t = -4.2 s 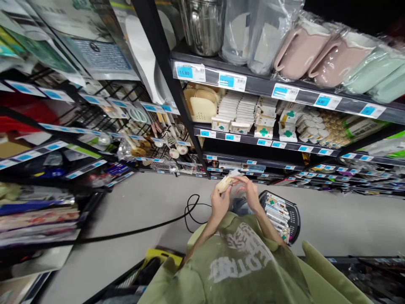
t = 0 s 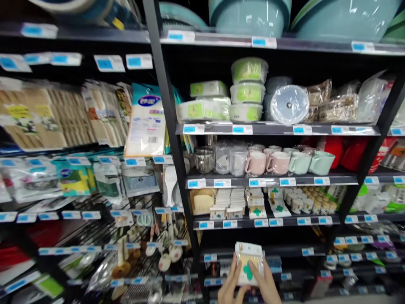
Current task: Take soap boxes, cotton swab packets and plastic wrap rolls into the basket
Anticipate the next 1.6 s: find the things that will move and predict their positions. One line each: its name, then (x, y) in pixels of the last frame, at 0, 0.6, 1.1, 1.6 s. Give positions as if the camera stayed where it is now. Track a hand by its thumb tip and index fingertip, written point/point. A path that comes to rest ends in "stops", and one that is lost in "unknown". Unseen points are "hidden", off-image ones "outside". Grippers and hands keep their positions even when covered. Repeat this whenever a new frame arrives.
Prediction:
cotton swab packet with green cross: (249, 266) (258, 229) (258, 205) (254, 205)
right hand: (249, 262)/(249, 258) (262, 236)/(263, 229) (260, 210)/(262, 208) (258, 210)/(259, 206)

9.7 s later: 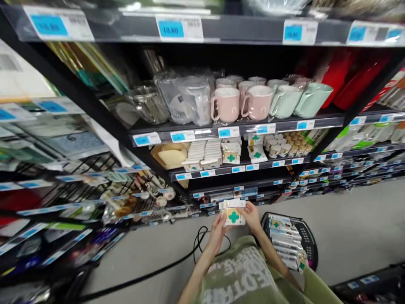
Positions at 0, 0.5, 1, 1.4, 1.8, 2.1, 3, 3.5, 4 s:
cotton swab packet with green cross: (233, 214) (215, 212) (213, 212) (215, 212) (220, 213) (229, 216) (238, 213) (235, 170) (231, 159)
cotton swab packet with green cross: (239, 205) (254, 208) (255, 213) (255, 214) (255, 216) (254, 217) (242, 206) hidden hidden
left hand: (227, 213)/(227, 211) (216, 212)/(215, 213) (223, 221)/(218, 220) (224, 221)/(220, 221) (225, 221)/(222, 222) (224, 215)/(225, 219) (239, 217)/(235, 211) (233, 175)/(224, 166) (236, 172)/(235, 161)
right hand: (236, 209)/(239, 206) (248, 203)/(249, 203) (243, 210)/(247, 210) (243, 211)/(248, 212) (243, 212)/(248, 213) (243, 210)/(247, 214) (245, 202)/(247, 206) (238, 175)/(241, 171) (233, 160)/(239, 160)

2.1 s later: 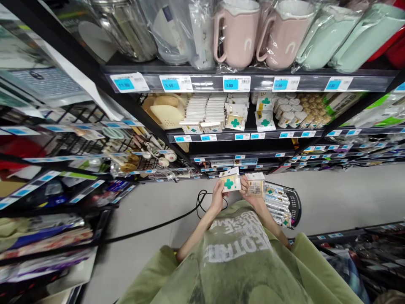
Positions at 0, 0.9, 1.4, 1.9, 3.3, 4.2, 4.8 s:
cotton swab packet with green cross: (230, 181) (239, 179) (240, 136) (236, 124) stops
cotton swab packet with green cross: (254, 184) (244, 173) hidden hidden hidden hidden hidden
left hand: (225, 180)/(225, 183) (240, 182)/(236, 177) (237, 142)/(228, 131) (241, 140)/(240, 127) (245, 145)/(247, 135) (242, 199)/(246, 197) (254, 204)/(257, 203)
right hand: (244, 177)/(248, 181) (247, 170)/(249, 174) (243, 142)/(247, 138) (239, 125)/(245, 127) (247, 118)/(253, 116) unknown

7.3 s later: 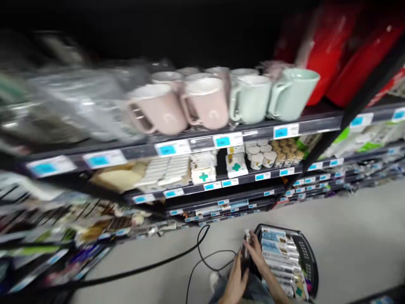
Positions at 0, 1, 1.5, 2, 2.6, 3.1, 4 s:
cotton swab packet with green cross: (247, 241) (220, 233) (212, 234) (202, 236) (203, 230) (204, 185) (199, 167)
right hand: (245, 241)/(247, 233) (227, 238)/(228, 230) (211, 258)/(213, 246) (200, 270)/(195, 269) (200, 261)/(196, 258) (211, 238)/(209, 227) (234, 234)/(230, 232)

